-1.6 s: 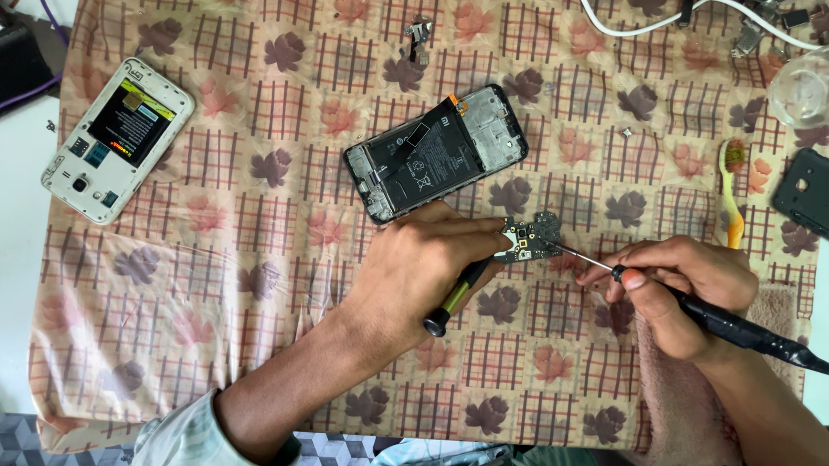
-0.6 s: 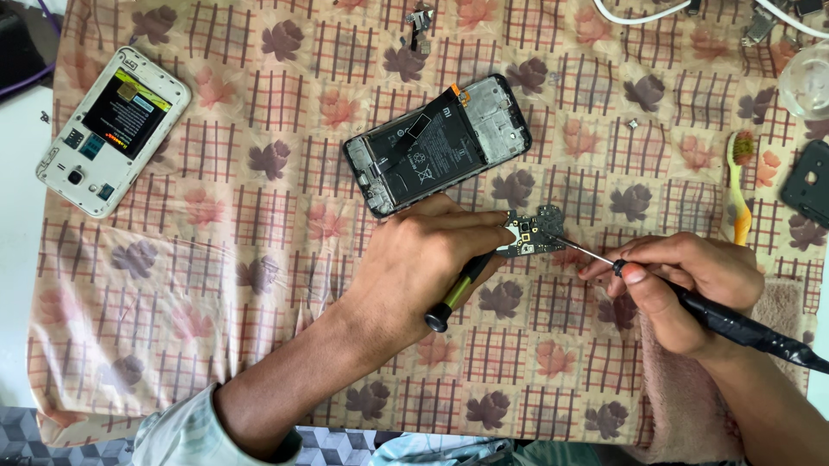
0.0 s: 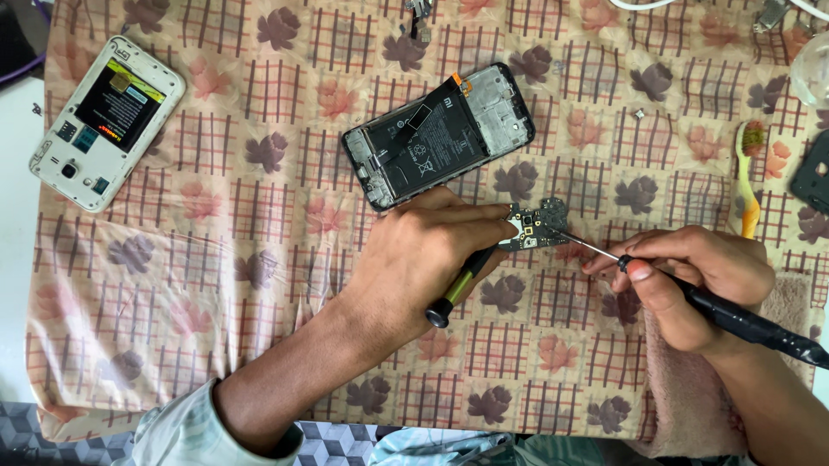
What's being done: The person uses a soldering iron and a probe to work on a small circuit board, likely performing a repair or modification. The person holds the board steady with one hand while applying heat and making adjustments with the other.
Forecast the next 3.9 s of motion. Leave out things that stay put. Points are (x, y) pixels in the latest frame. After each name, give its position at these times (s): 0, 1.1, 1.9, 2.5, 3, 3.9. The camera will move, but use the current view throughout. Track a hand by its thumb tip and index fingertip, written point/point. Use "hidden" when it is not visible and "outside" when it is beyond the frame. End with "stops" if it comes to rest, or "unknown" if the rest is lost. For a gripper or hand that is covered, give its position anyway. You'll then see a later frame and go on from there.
right hand: (636, 258)/(635, 252) (637, 261)/(621, 250) (641, 263)/(630, 253) (642, 271)/(619, 263) (635, 267)/(617, 260) (638, 271)/(621, 268)

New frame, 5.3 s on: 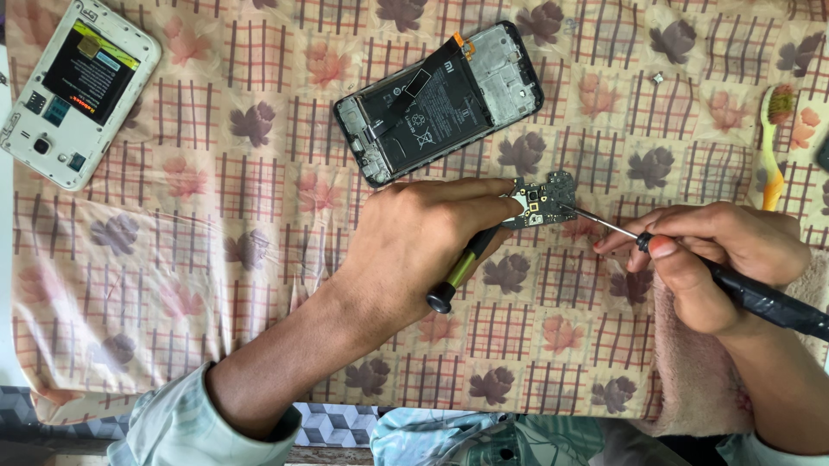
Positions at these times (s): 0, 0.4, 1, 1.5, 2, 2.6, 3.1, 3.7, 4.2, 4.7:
right hand: (661, 255)/(642, 247) (660, 255)/(642, 249) (662, 260)/(647, 250) (649, 245)/(633, 239) (649, 239)/(648, 231) (651, 237)/(647, 227) (652, 238)/(651, 224) (654, 242)/(653, 235) (661, 259)/(648, 258) (658, 254)/(638, 253)

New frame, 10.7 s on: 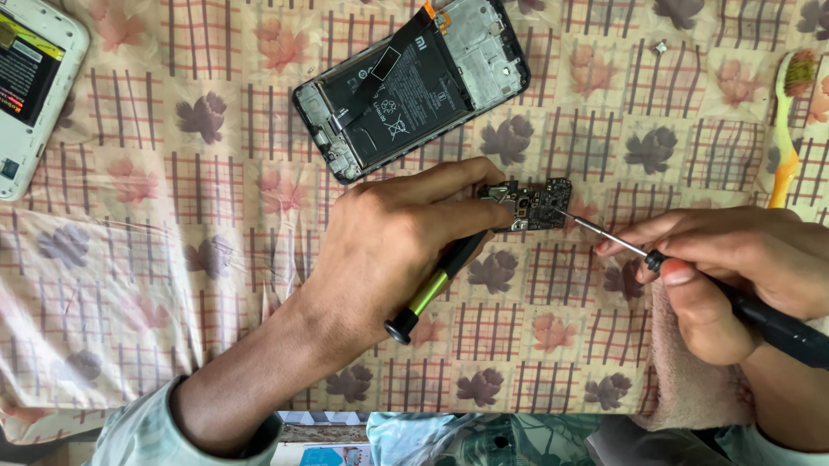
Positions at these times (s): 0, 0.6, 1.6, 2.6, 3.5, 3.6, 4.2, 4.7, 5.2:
black soldering iron: (728, 299) (718, 307) (714, 305) (711, 306) (712, 296) stops
left hand: (452, 245)/(494, 212) (462, 239)/(497, 216) (464, 235)/(496, 216) (463, 224)/(490, 216) (474, 235)/(486, 222) (474, 237)/(487, 221) (479, 237)/(487, 223) (470, 238)/(487, 221) (469, 240)/(488, 220)
right hand: (673, 274)/(651, 261) (660, 280)/(640, 270) (666, 284)/(647, 263) (657, 282)/(628, 257) (657, 276)/(636, 260) (656, 276)/(639, 259) (659, 275)/(641, 263) (653, 278)/(637, 271) (657, 276)/(628, 254)

